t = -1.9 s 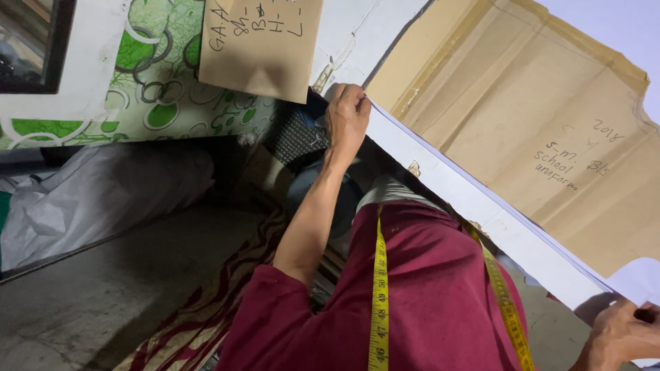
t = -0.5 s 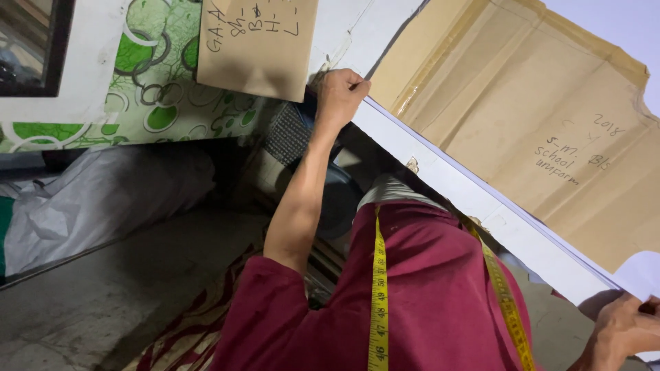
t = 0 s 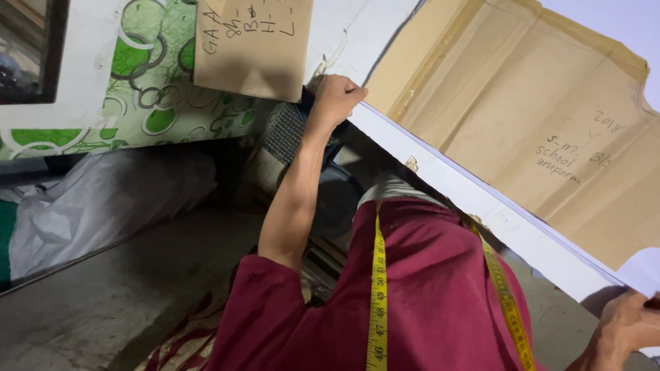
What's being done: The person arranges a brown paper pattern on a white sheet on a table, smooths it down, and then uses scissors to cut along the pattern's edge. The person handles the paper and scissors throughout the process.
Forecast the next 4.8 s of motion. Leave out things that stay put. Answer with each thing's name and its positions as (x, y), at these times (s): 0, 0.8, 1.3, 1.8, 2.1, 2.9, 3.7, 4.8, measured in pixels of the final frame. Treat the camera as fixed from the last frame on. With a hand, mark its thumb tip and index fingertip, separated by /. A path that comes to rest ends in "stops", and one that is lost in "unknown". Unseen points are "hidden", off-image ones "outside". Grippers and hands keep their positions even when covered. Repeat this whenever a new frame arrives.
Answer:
brown paper pattern labeled school uniform: (541, 126) (544, 119) (520, 122) (529, 125) (538, 127) (574, 128) (558, 125) (535, 124)
white fabric sheet: (617, 21) outside outside outside outside outside outside (641, 30)
left hand: (364, 89)/(339, 99) (384, 83)/(379, 78) (377, 87)/(353, 69) (386, 86)/(361, 73) (389, 83)/(375, 88) (418, 77)/(409, 76) (392, 84)/(385, 80) (349, 85)/(359, 89)
right hand: (653, 277)/(637, 293) (648, 296)/(652, 296) (646, 300)/(648, 301) (648, 297)/(654, 298) (567, 240)/(571, 243) (507, 195)/(513, 196) (509, 193)/(508, 193) (493, 198)/(493, 192)

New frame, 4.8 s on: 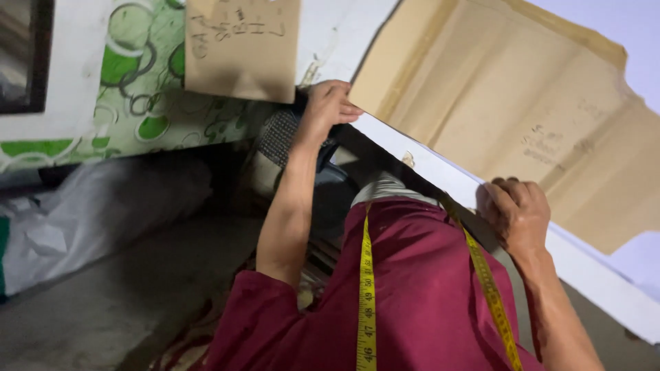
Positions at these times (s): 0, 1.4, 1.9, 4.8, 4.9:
brown paper pattern labeled school uniform: (526, 118) (525, 117) (513, 112) (515, 119) (515, 119)
white fabric sheet: (624, 23) (610, 27) outside outside outside
left hand: (343, 86)/(352, 90) (356, 99)/(354, 99) (359, 116)/(354, 106) unknown
right hand: (489, 193)/(488, 187) (485, 191)/(484, 186) (399, 141)/(407, 105) outside outside

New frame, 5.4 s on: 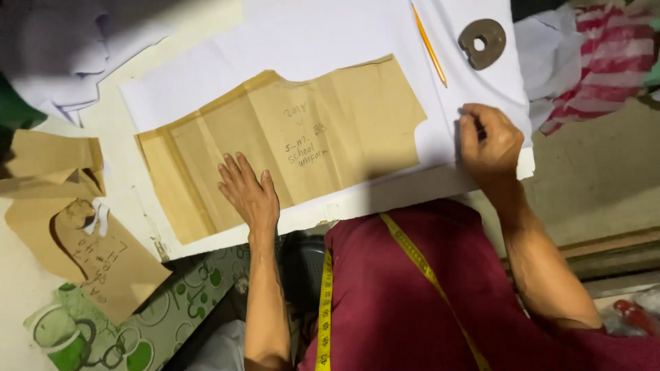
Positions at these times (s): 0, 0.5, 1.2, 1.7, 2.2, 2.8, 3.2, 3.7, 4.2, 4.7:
white fabric sheet: (315, 41) (318, 51) (323, 53) (100, 201) stops
left hand: (262, 172)/(238, 155) (270, 169)/(240, 153) (269, 168)/(242, 151) (272, 171)/(241, 153) stops
right hand: (464, 116)/(464, 111) (453, 144)/(460, 154) (452, 158)/(464, 170) (412, 143)/(430, 130) (323, 162)/(316, 122) (398, 116)/(417, 72) (408, 135)/(435, 121) (411, 132)/(426, 122) (417, 138)/(425, 126) (420, 142)/(426, 125)

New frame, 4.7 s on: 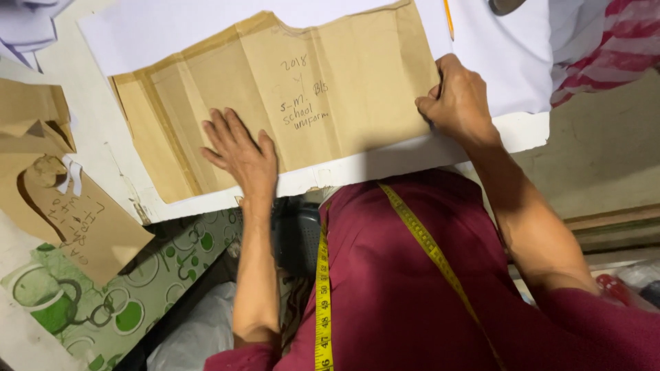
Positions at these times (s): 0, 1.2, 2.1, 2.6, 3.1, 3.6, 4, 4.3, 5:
brown paper pattern labeled school uniform: (276, 103) (291, 109) (265, 116) (274, 109) (273, 112) (275, 112) (287, 100) (282, 106) (266, 120)
left hand: (265, 131)/(233, 106) (298, 131)/(260, 113) (165, 187)/(145, 184) (171, 175)/(163, 189) (168, 179)/(151, 186) (173, 182)/(146, 198) (175, 180)/(143, 201) (176, 179)/(148, 201) (177, 183)/(165, 198)
right hand: (426, 101)/(435, 80) (434, 83)/(460, 80) (437, 82)/(467, 77) (456, 69)/(495, 56) (456, 68)/(495, 64) (456, 64)/(493, 60) (476, 43)/(492, 51) (468, 56)/(486, 66) unknown

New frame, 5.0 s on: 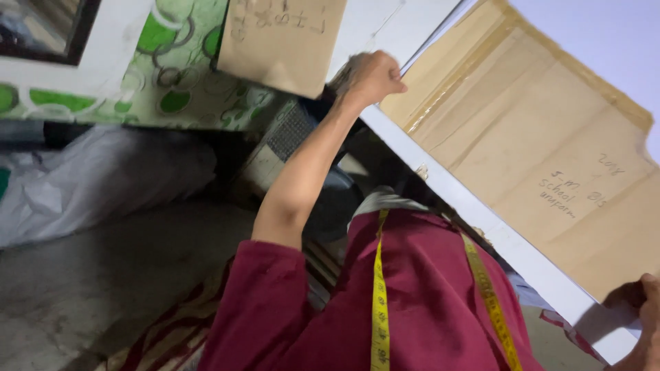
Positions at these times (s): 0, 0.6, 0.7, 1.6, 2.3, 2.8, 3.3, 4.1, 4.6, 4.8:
brown paper pattern labeled school uniform: (552, 157) (546, 162) (540, 166) (544, 164) (540, 163) (546, 168) (554, 164) stops
left hand: (405, 90)/(388, 89) (404, 94)/(380, 93) (405, 94)/(384, 92) (405, 89)/(395, 86) (400, 89)/(390, 87) (408, 92)/(412, 89) (600, 232)/(629, 214) (583, 256)/(634, 223) (593, 257)/(646, 222) (589, 236)/(630, 205)

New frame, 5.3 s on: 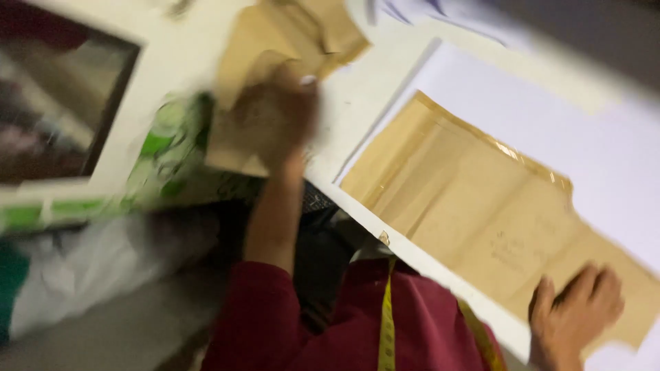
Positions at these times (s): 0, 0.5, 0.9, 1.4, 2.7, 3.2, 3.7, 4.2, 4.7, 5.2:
round stone weight: (286, 68) (284, 68) (355, 123) (460, 205) (409, 160) stops
left hand: (310, 86)/(297, 75) (294, 74)/(282, 57) (397, 122)/(387, 124) (452, 218)/(467, 185) (398, 183)/(385, 148) (386, 166)/(372, 134) (402, 125)/(407, 94) (399, 120)/(401, 88) (398, 119)/(396, 94) (392, 89)/(399, 79)
right hand: (546, 273)/(582, 274) (548, 269)/(585, 265) (546, 270)/(587, 260) (537, 266)/(578, 251) (522, 269)/(556, 250) (524, 270)/(562, 254) (532, 270)/(566, 256) (534, 271)/(574, 257) (537, 272)/(577, 261) (538, 272)/(570, 276)

